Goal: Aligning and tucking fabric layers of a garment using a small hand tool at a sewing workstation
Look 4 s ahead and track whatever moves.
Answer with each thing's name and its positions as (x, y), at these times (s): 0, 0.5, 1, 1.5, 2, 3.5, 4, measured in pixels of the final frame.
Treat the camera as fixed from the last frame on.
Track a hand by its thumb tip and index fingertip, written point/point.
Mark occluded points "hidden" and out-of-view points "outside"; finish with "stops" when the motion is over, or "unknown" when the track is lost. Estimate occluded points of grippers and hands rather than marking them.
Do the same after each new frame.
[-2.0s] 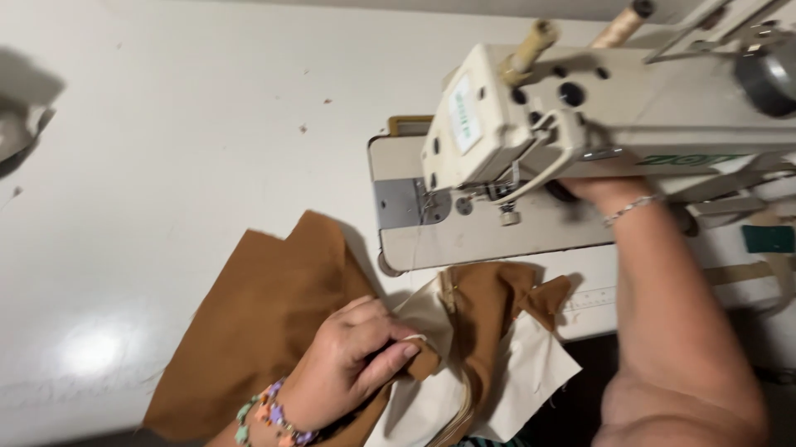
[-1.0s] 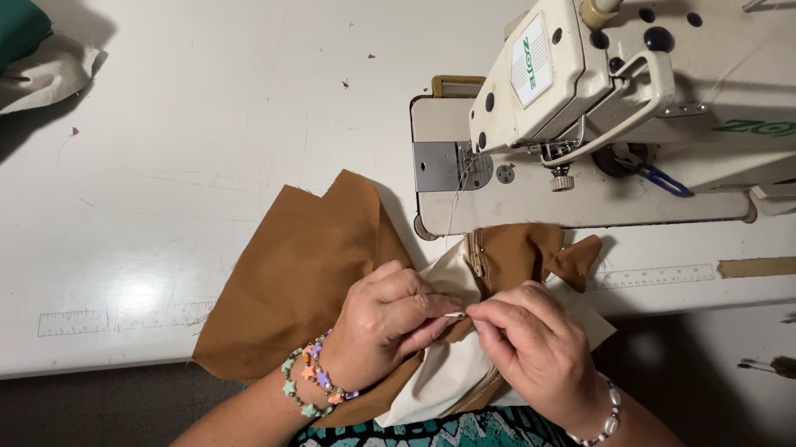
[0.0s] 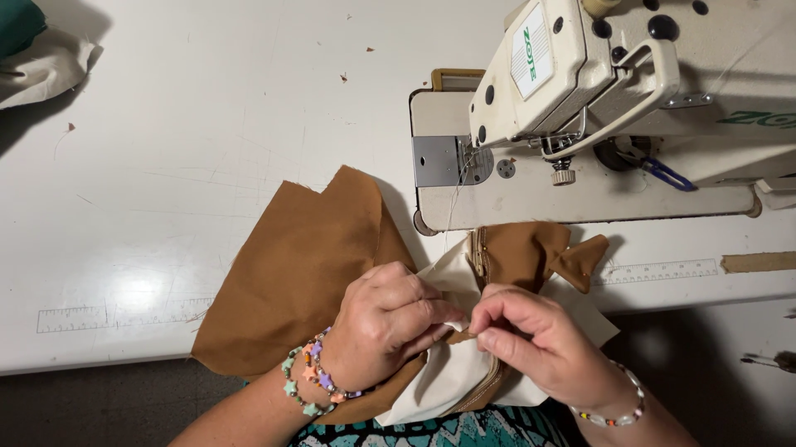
thin metal sewing pin: (466, 316) (465, 319) (464, 320) (458, 322) (450, 324) hidden (454, 321)
left hand: (451, 323)/(457, 312) (455, 324)/(450, 310) (455, 324)/(455, 313) (451, 321)/(445, 315) (428, 321)/(424, 309) (426, 327)/(425, 314) (427, 326)/(436, 314)
right hand: (480, 334)/(473, 338) (483, 321)/(476, 320) (483, 326)/(476, 319) (481, 327)/(473, 328) (470, 331)/(464, 321) (458, 327)/(453, 326) (476, 327)/(465, 323)

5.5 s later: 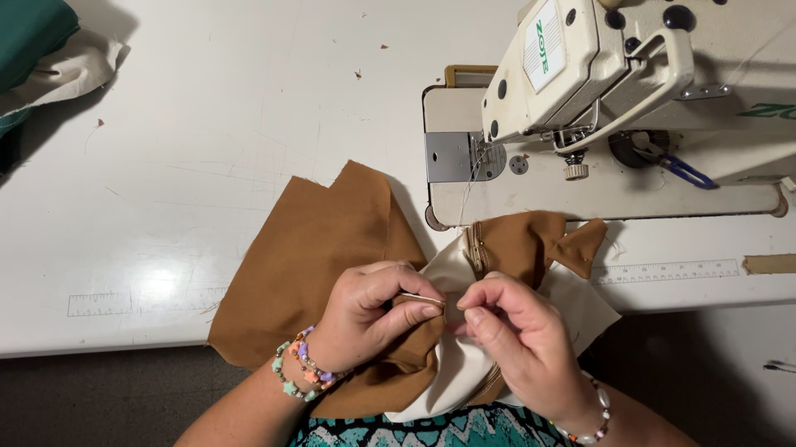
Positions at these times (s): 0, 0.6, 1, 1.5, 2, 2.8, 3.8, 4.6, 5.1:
brown and cream fabric piece with zipper: (400, 296) (400, 295) (399, 296) (379, 312) (390, 401) (457, 444) (441, 336) (444, 415) (467, 324)
thin metal sewing pin: (453, 307) (452, 314) hidden hidden hidden hidden (681, 250) hidden hidden
left hand: (436, 311)/(434, 300) (437, 317)/(442, 309) (436, 316)/(435, 306) (312, 248)/(314, 249) (644, 331)/(711, 286) (208, 426)/(244, 377) (334, 367)/(317, 363) (430, 372)/(453, 343) (387, 314)/(365, 278)
right hand: (472, 313)/(460, 309) (471, 318)/(463, 313) (479, 319)/(466, 324) (494, 370)/(472, 363) outside/(694, 419) unknown

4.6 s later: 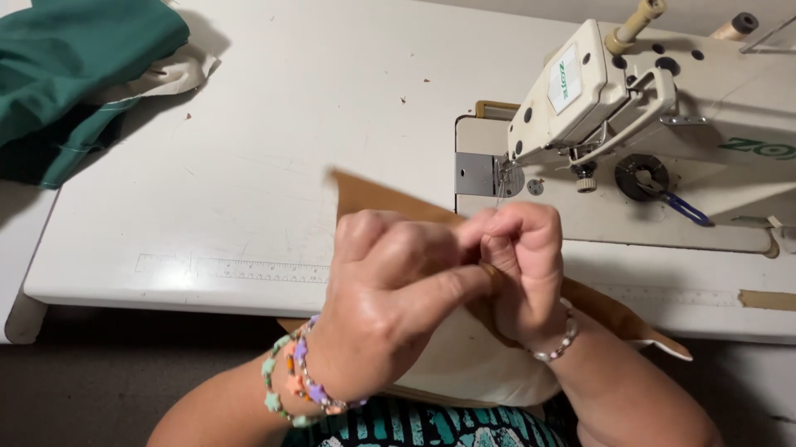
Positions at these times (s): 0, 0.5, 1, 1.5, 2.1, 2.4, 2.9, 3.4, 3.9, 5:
brown and cream fabric piece with zipper: (479, 329) (491, 291) (487, 288) (482, 296) (476, 300) (475, 295) (478, 286) (471, 288) stops
blue-headed sewing pin: (444, 244) (444, 244) (444, 244) (444, 244) (474, 259) hidden hidden hidden hidden hidden
left hand: (474, 283)/(491, 268) (422, 279)/(407, 246) (422, 263)/(416, 256) (439, 281)/(426, 269) (455, 279)/(437, 284) (444, 272)/(438, 269) (461, 284)/(452, 270) (459, 349)/(468, 333) (453, 346)/(484, 339) (454, 337)/(463, 326)
right hand: (502, 238)/(496, 235) (464, 379)/(468, 378) (460, 334)/(456, 326) (644, 186)/(645, 180) (478, 270)/(479, 254) (507, 267)/(503, 274) (521, 298)/(522, 327) (475, 232)/(480, 222) (459, 219)/(464, 210) (455, 216)/(460, 211)

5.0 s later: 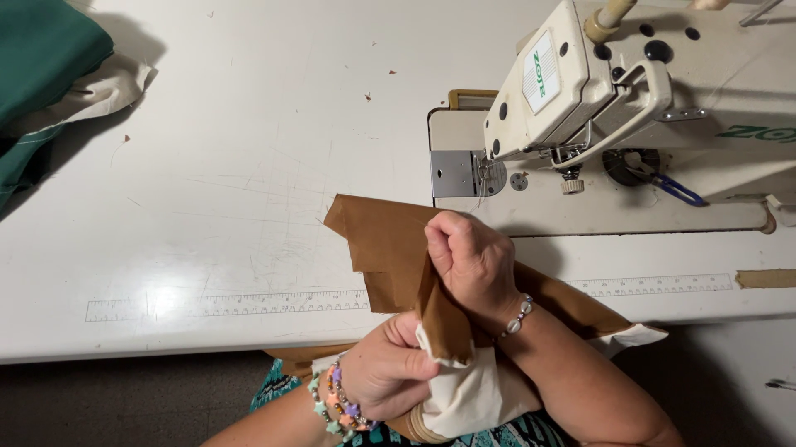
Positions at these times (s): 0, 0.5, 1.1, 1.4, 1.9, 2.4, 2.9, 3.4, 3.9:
brown and cream fabric piece with zipper: (454, 317) (452, 301) stops
blue-headed sewing pin: hidden hidden (476, 316) (468, 315) (463, 324) (468, 321) (454, 315) (452, 319) (449, 323)
left hand: (439, 369)/(449, 355) (435, 309)/(437, 310) (447, 317)/(438, 328) (449, 316)/(444, 326) (447, 316)/(426, 314) (446, 329)/(440, 320) (440, 318)/(432, 313) (436, 328)/(436, 319) (436, 326)/(436, 317)
right hand: (433, 229)/(438, 223) (495, 272)/(495, 279) (498, 318)/(496, 317) (486, 315)/(479, 307) (474, 314)/(468, 330) (484, 315)/(469, 308) (476, 321)/(460, 306) (470, 331)/(457, 339) (470, 325)/(455, 318)

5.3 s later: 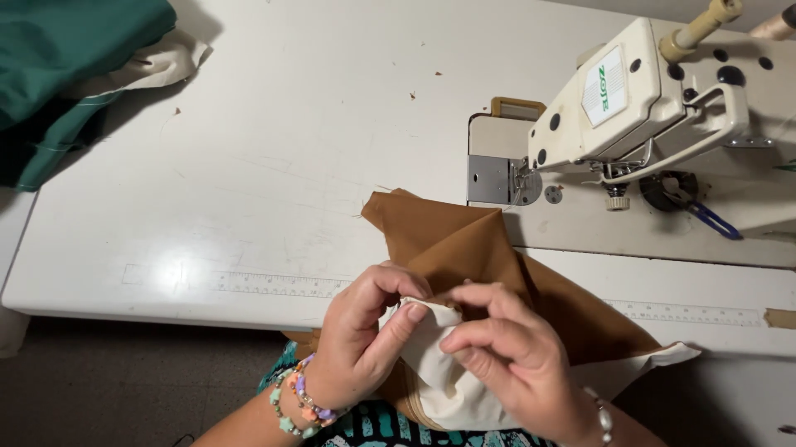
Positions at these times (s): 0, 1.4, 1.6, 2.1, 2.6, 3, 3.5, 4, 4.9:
brown and cream fabric piece with zipper: (479, 304) (474, 305) (471, 305) (473, 302) (475, 303) (476, 301) (484, 319) (511, 328) outside
left hand: (417, 308)/(417, 303) (435, 333)/(425, 323) (440, 336)/(437, 321) (441, 329)/(437, 318) (434, 320)/(434, 318) (445, 320)/(439, 316) (403, 305)/(410, 301) (422, 336)/(430, 327) (258, 336)/(268, 341)
right hand: (461, 348)/(450, 347) (457, 337)/(448, 337) (463, 324)/(452, 323) (468, 326)/(458, 313) (473, 327)/(462, 312) (474, 352)/(462, 354) (632, 240)/(628, 230) (677, 242)/(676, 234) outside

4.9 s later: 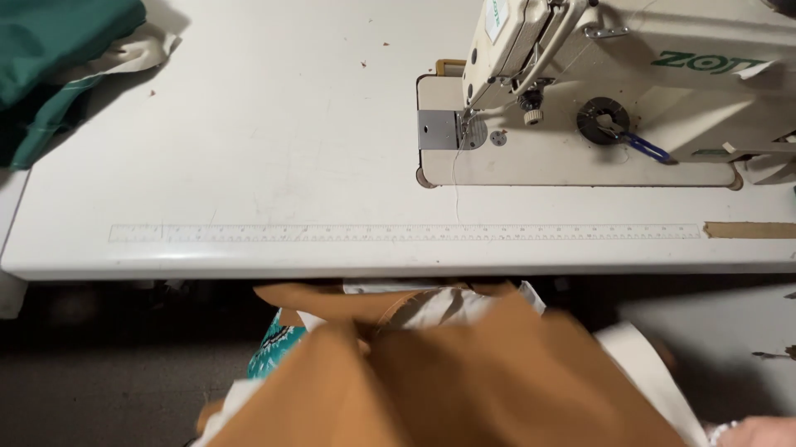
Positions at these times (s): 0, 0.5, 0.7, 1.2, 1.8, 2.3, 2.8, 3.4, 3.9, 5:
brown and cream fabric piece with zipper: (454, 372) (414, 277) (410, 251) (417, 246) (429, 245) (418, 237) (411, 223) (411, 215) (409, 213) (407, 221)
left hand: (222, 225)/(233, 235) (275, 126)/(269, 121) (299, 105)/(296, 92) (532, 197)/(524, 174) (528, 208)/(524, 203) (527, 206)/(513, 216) (523, 191)/(522, 193) (525, 194)/(534, 184) (525, 194)/(541, 177) (526, 203)/(525, 188)
right hand: (737, 384)/(716, 386) (539, 188)/(549, 176) (545, 165)/(552, 147) (570, 177)/(573, 160) (559, 172)/(561, 177) (546, 183)/(549, 184) (606, 122)/(585, 124) (544, 188)/(556, 186) (530, 189)/(536, 186) (541, 197)/(542, 179)

